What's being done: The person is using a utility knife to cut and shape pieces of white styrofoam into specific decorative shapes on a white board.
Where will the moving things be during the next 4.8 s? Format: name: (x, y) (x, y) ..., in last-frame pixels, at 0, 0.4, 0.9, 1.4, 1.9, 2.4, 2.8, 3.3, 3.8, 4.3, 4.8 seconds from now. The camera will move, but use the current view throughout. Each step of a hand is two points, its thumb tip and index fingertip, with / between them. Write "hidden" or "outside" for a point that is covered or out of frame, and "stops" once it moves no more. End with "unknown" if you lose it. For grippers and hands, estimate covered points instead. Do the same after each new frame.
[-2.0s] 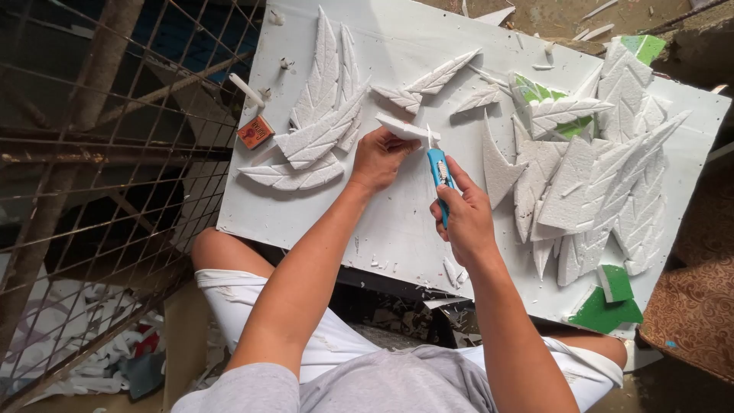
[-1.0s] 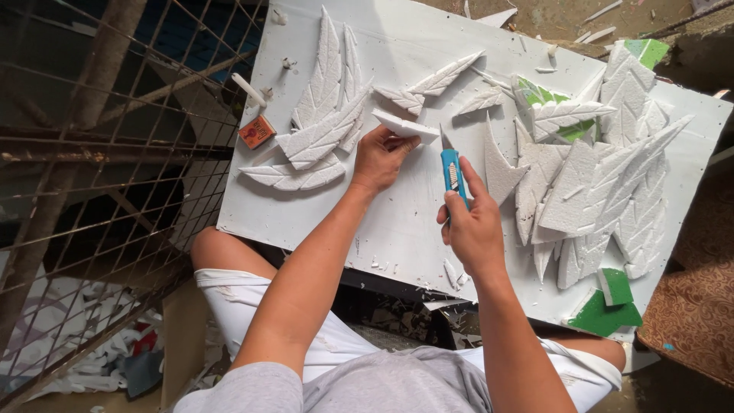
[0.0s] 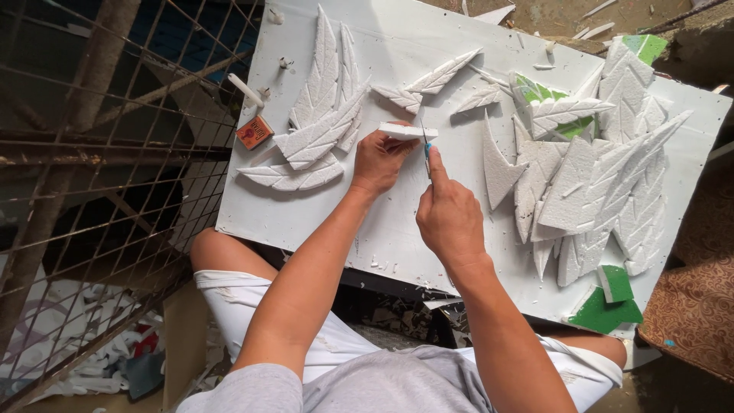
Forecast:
blue utility knife: (429, 158) (463, 153) (445, 120) (448, 118) (475, 196) (443, 197) (479, 197) (471, 182) (471, 154) (445, 158) (440, 155)
smooth tapered styrofoam piece: (408, 131) (411, 127) (415, 130) (416, 130) (406, 128) (409, 130) (418, 134) (424, 162) (430, 148) stops
left hand: (421, 142)/(415, 129) (428, 145)/(419, 133) (425, 154)/(420, 139) (425, 157)/(423, 140) (419, 151)/(415, 136) (425, 151)/(419, 134) (421, 154)/(404, 116) (411, 197)/(415, 162) (426, 189)/(423, 161) (420, 186)/(428, 158) (421, 185)/(427, 157)
right hand: (435, 192)/(432, 150) (449, 175)/(456, 164) (426, 150)/(436, 129) (425, 151)/(438, 129) (458, 220)/(463, 211) (448, 211)/(453, 181) (468, 212)/(473, 200) (466, 196)/(466, 181) (465, 173)/(470, 154) (444, 176)/(452, 144) (440, 171)/(447, 137)

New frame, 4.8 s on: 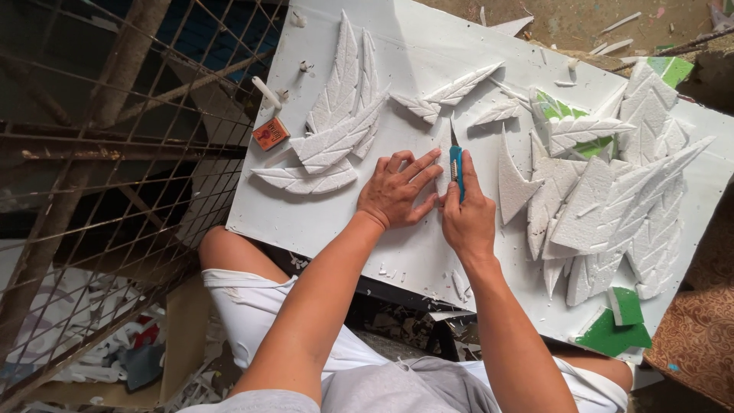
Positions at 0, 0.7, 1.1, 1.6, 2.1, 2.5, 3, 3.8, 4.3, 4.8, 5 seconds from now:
blue utility knife: (456, 168) (455, 172) (456, 178) (454, 187) (453, 198) (451, 207) (452, 219) (470, 228) (458, 164) (455, 163) (452, 167)
right hand: (456, 183)/(464, 150) (454, 190)/(461, 156) (455, 195)/(461, 162) (454, 206)/(458, 173) (454, 219)/(457, 182) (452, 229)/(456, 192) (451, 247)/(456, 209) (466, 247)/(477, 212) (459, 184)/(467, 153) (457, 185)/(463, 155) (451, 193)/(460, 159)

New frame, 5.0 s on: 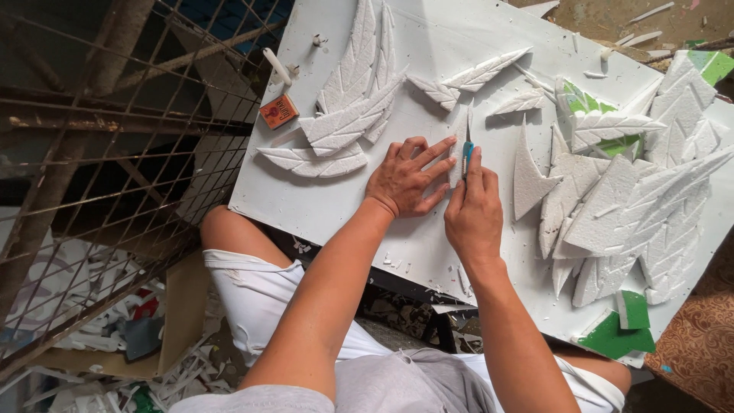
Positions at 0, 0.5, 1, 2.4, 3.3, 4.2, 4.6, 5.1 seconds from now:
blue utility knife: (468, 158) (463, 190) (461, 203) (479, 168) (489, 123) (475, 170) (468, 167) (467, 168)
smooth tapered styrofoam piece: (460, 147) (460, 147) (460, 147) (455, 165) (450, 157) (452, 153) (449, 161) (451, 155)
small carved styrofoam leaf: (437, 92) (437, 92) (437, 92) (418, 98) (408, 96) stops
left hand: (445, 185)/(458, 159) (445, 184)/(454, 161) (446, 185)/(453, 163) (444, 187)/(457, 156) (435, 165)/(447, 155) (446, 163)/(447, 130) (445, 163)/(452, 129) (445, 162)/(454, 128)
right hand: (464, 185)/(477, 150) (460, 216)/(471, 181) (460, 229)/(469, 195) (464, 191)/(482, 168) (471, 145)/(492, 121) (473, 183)/(482, 156) (468, 180)/(474, 153) (466, 179)/(473, 152)

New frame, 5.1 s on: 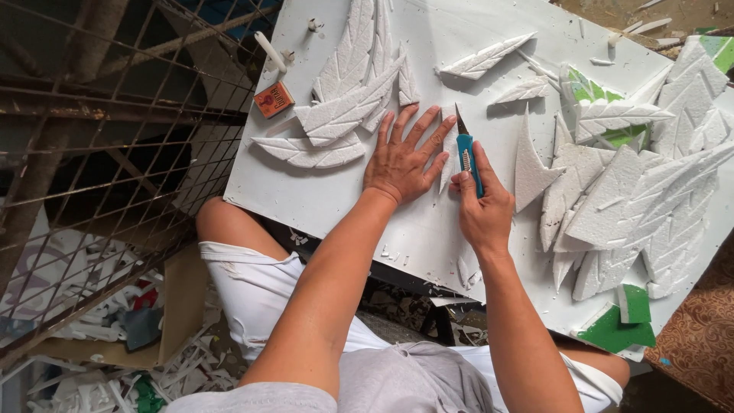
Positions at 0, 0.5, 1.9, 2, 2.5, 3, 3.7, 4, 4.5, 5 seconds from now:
blue utility knife: (468, 159) (465, 158) (466, 166) (465, 167) (465, 173) (464, 181) (468, 180) (467, 185) (467, 193) (465, 202)
right hand: (467, 171)/(475, 143) (466, 171)/(472, 143) (466, 178)/(472, 148) (466, 179)/(471, 151) (464, 186)/(469, 158) (464, 194)/(469, 166) (469, 195)/(473, 166) (469, 200)/(473, 171) (469, 208)/(472, 179) (466, 217)/(471, 188)

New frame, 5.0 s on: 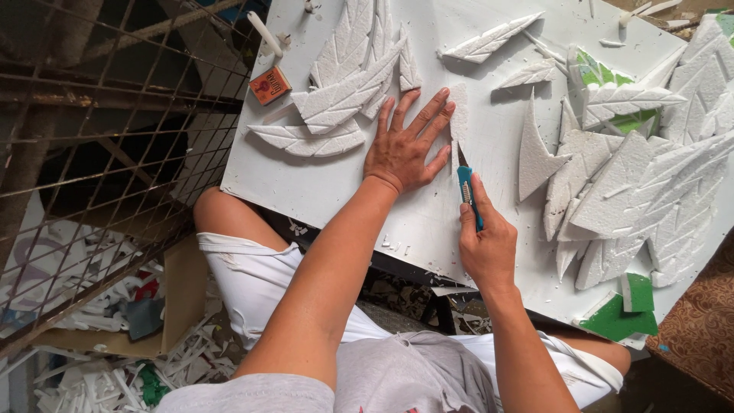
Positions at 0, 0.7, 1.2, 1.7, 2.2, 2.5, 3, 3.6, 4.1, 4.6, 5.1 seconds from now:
blue utility knife: (468, 190) (466, 210) (479, 150) (473, 141) (473, 140) (473, 154) (472, 169) (472, 194) (471, 206) (485, 179) (472, 155)
right hand: (468, 206)/(474, 177) (463, 227)/(472, 198) (472, 164)/(486, 132) (467, 154)/(479, 121) (469, 154)/(477, 123) (470, 168)/(478, 136) (470, 184)/(477, 152) (468, 211)/(476, 177) (466, 225)/(477, 190) (479, 192)/(490, 166) (473, 167)/(480, 138)

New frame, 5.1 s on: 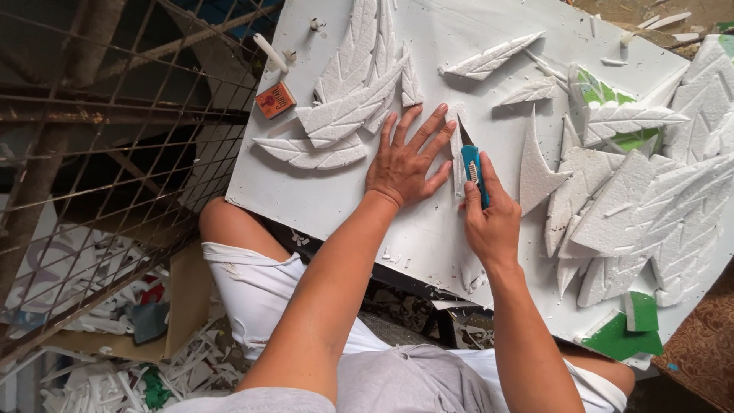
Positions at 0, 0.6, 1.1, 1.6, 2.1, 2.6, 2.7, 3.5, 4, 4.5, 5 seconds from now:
blue utility knife: (473, 170) (470, 170) (469, 165) (474, 165) (486, 161) (473, 161) (473, 161) (512, 146) (493, 149) (534, 126) (490, 105)
left hand: (447, 162)/(456, 122) (447, 163)/(455, 123) (447, 162)/(454, 123) (447, 162)/(457, 124) (446, 162)/(459, 124) (446, 162)/(461, 123) (446, 162)/(461, 123) (446, 161)/(459, 121) (447, 161)/(457, 122) (453, 174)/(442, 139) (450, 174)/(443, 149)
right hand: (473, 183)/(481, 154) (467, 185)/(480, 155) (465, 179)/(478, 148) (473, 178)/(483, 147) (482, 174)/(497, 143) (470, 175)/(483, 142) (470, 174)/(481, 143) (486, 163)/(516, 142) (476, 167)/(495, 140) (500, 136)/(540, 122) (476, 133)/(492, 101)

